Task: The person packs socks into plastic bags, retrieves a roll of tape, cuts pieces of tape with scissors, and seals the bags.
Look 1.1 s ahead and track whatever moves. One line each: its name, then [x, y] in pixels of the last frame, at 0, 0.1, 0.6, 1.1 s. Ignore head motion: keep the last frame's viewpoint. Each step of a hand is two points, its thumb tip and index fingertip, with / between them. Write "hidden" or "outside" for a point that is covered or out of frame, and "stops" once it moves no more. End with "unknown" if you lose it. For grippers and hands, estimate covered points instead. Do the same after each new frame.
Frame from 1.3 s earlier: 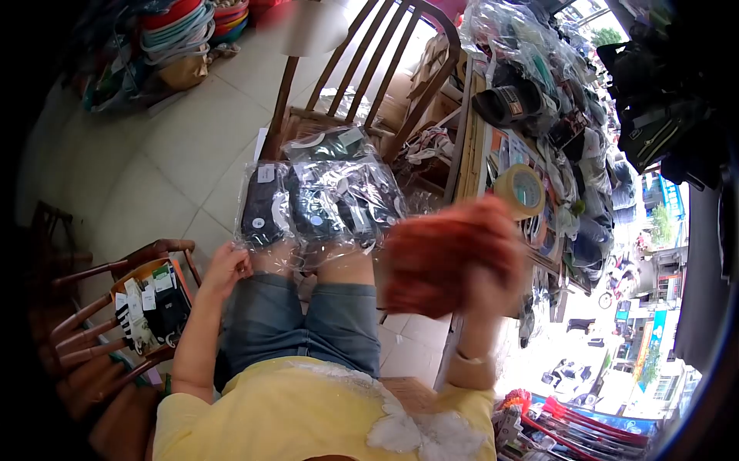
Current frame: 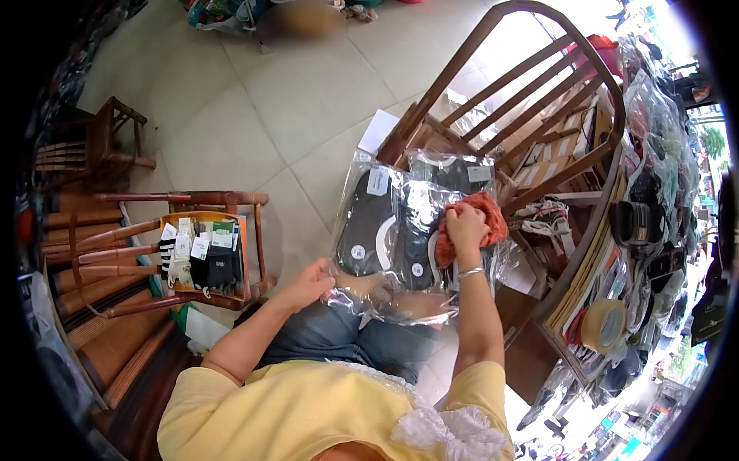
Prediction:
orange-red cloth: [473, 225] [424, 207] [489, 224] [401, 273]
right hand: [445, 210]/[449, 204] [399, 204]/[396, 203] [477, 220]/[481, 219] [406, 311]/[411, 297]

